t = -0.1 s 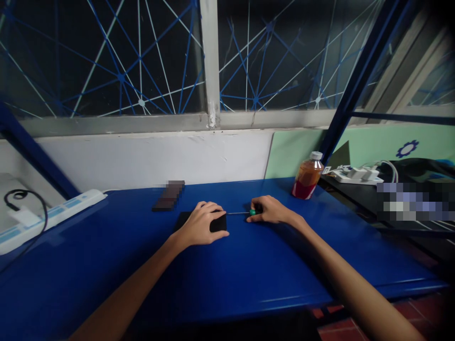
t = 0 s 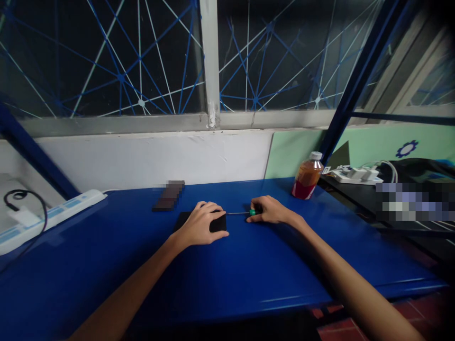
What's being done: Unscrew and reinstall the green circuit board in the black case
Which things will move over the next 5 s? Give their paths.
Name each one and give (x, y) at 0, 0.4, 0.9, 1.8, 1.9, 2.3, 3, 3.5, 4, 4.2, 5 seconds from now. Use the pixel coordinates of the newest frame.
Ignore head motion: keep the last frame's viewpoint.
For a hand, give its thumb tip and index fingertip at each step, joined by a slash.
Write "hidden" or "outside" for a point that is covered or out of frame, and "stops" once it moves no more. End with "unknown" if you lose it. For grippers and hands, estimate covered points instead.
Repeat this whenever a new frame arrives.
green-handled screwdriver: (251, 212) (251, 211) (252, 209) (257, 202) (255, 209) (250, 221) stops
left hand: (229, 235)/(229, 216) (229, 221)/(229, 213) (224, 212)/(225, 214) (226, 234)/(228, 213) (224, 238)/(228, 216) (223, 231)/(227, 212) stops
right hand: (248, 221)/(255, 214) (249, 220)/(256, 213) (249, 219)/(258, 213) (255, 206)/(268, 213) (252, 212)/(265, 218) (247, 224)/(260, 228) (249, 224)/(262, 228) (249, 224)/(261, 228) (249, 225)/(261, 228) (248, 225)/(261, 229) (251, 229)/(259, 226)

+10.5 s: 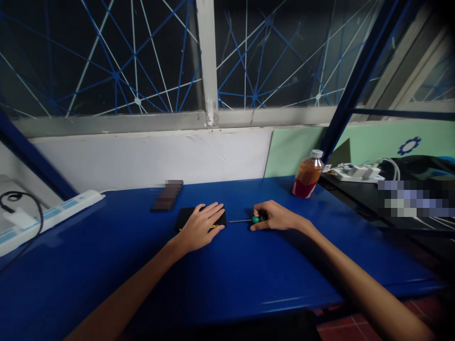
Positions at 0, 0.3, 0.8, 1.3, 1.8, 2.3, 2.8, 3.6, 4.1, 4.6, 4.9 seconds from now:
green-handled screwdriver: (253, 220) (253, 219) (254, 218) (257, 214) (265, 204) (264, 205) (263, 206) (262, 208) stops
left hand: (223, 226)/(227, 211) (224, 225)/(228, 212) (226, 220)/(229, 216) (229, 215)/(230, 217) (238, 211)/(238, 211) (213, 223)/(219, 212) (214, 224)/(213, 209) (215, 220)/(221, 207) (213, 215)/(217, 204) (211, 206)/(203, 203) (212, 212)/(218, 210)
right hand: (252, 230)/(259, 222) (253, 229)/(260, 221) (253, 228)/(261, 220) (256, 224)/(264, 218) (263, 212)/(274, 208) (263, 213)/(274, 209) (261, 214)/(272, 210) (260, 215)/(270, 211) stops

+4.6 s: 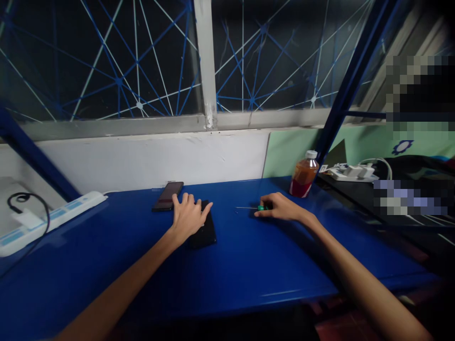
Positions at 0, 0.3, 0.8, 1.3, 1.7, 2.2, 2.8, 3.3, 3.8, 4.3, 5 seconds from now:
black case with yellow edge: (200, 224) (205, 224) (209, 223) (205, 221) (205, 221) (204, 222) stops
left hand: (210, 205)/(203, 203) (212, 211)/(217, 210) (215, 213)/(220, 215) (223, 231)/(226, 210) (225, 240)/(227, 209) (229, 239)/(226, 209) (231, 238)/(225, 211) stops
right hand: (256, 215)/(267, 212) (257, 215)/(267, 212) (254, 222)/(262, 220) (251, 220)/(263, 223) (251, 219)/(264, 223) (252, 219)/(260, 222) (251, 213)/(262, 221) (250, 216)/(257, 214) (251, 220)/(259, 215) stops

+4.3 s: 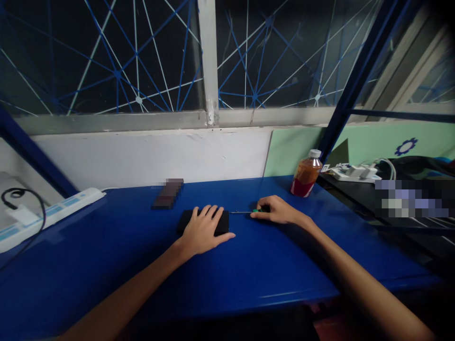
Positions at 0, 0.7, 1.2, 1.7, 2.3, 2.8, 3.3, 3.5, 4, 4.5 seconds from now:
left hand: (233, 235)/(224, 208) (233, 235)/(225, 208) (233, 235)/(225, 208) (232, 235)/(224, 208) (233, 235)/(225, 208) (232, 236)/(224, 208) (232, 236)/(224, 208) (232, 236)/(225, 207) (235, 241)/(235, 216) (236, 237)/(236, 215)

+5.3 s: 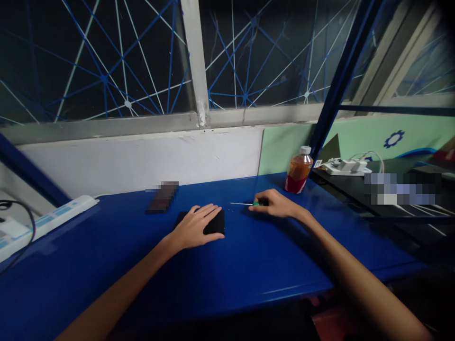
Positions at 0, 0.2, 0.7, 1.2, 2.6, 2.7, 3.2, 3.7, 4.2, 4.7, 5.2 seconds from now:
green-handled screwdriver: (253, 204) (248, 215) stops
right hand: (250, 209)/(260, 211) (247, 218)/(255, 222) (247, 222)/(255, 226) (247, 222)/(256, 227) (246, 224)/(255, 226) (245, 223)/(255, 226) (245, 220)/(255, 225) (247, 226)/(254, 223) (243, 214)/(256, 227) (247, 230)/(253, 221) (246, 219)/(256, 223)

